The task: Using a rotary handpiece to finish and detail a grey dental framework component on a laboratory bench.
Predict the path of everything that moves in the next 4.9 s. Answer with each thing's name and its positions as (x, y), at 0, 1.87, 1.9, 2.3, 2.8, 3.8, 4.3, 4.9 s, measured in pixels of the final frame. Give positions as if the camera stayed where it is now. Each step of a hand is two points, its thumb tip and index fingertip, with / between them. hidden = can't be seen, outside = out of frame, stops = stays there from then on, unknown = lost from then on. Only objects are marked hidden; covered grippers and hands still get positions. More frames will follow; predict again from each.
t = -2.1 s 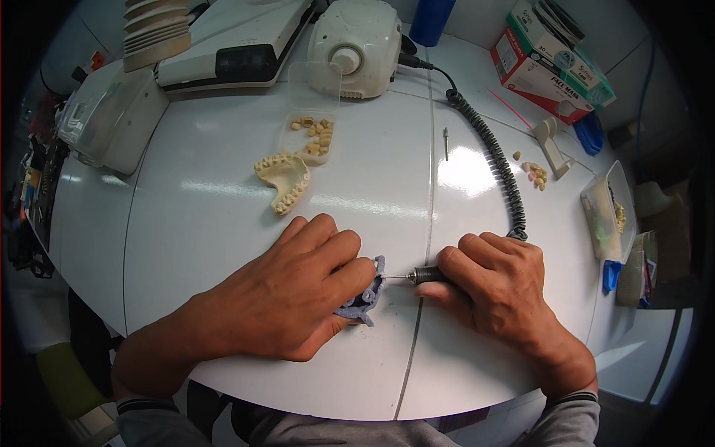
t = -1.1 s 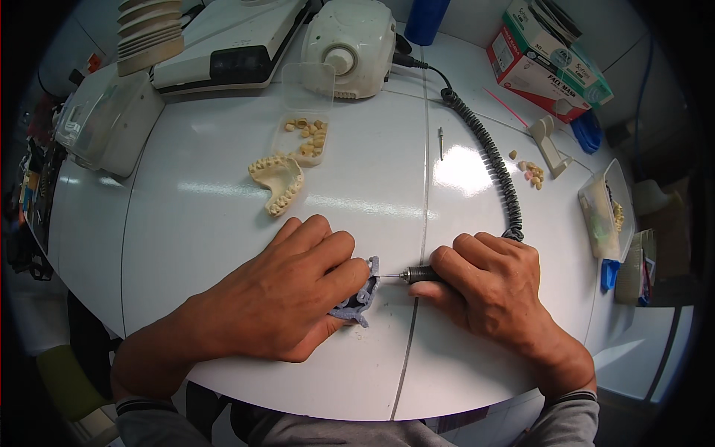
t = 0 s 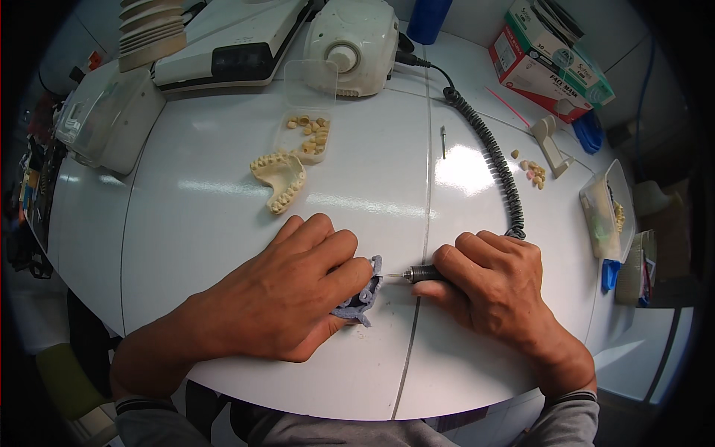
grey dental framework: (362, 296) (362, 294) (364, 292) (359, 272) (362, 263) (352, 311) stops
black rotary handpiece with coiled cord: (429, 273) (432, 268) (432, 267) (444, 249) (448, 196) (429, 280) (414, 293) (413, 293)
left hand: (338, 324)/(346, 285) (341, 323)/(346, 284) (344, 321)/(346, 281) (349, 299)/(351, 264) (337, 279)/(352, 256) (372, 339)/(330, 300) (388, 361)/(314, 311) (387, 362)/(311, 314)
right hand: (412, 288)/(450, 274) (412, 286)/(454, 271) (412, 281)/(453, 267) (424, 261)/(456, 246) (435, 212)/(460, 201) (409, 296)/(443, 275) (402, 307)/(433, 288) (398, 308)/(429, 288)

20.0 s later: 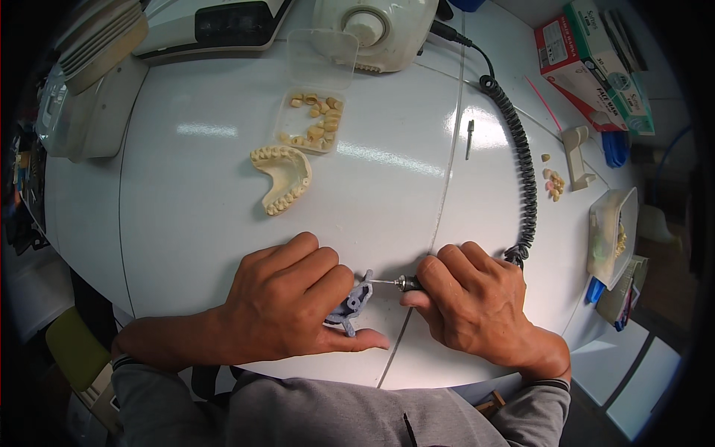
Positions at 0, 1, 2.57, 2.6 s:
grey dental framework: (350, 304) (354, 281) stops
left hand: (378, 347)/(317, 302) (365, 302)/(346, 269) (366, 293)/(349, 267) (366, 293)/(349, 266)

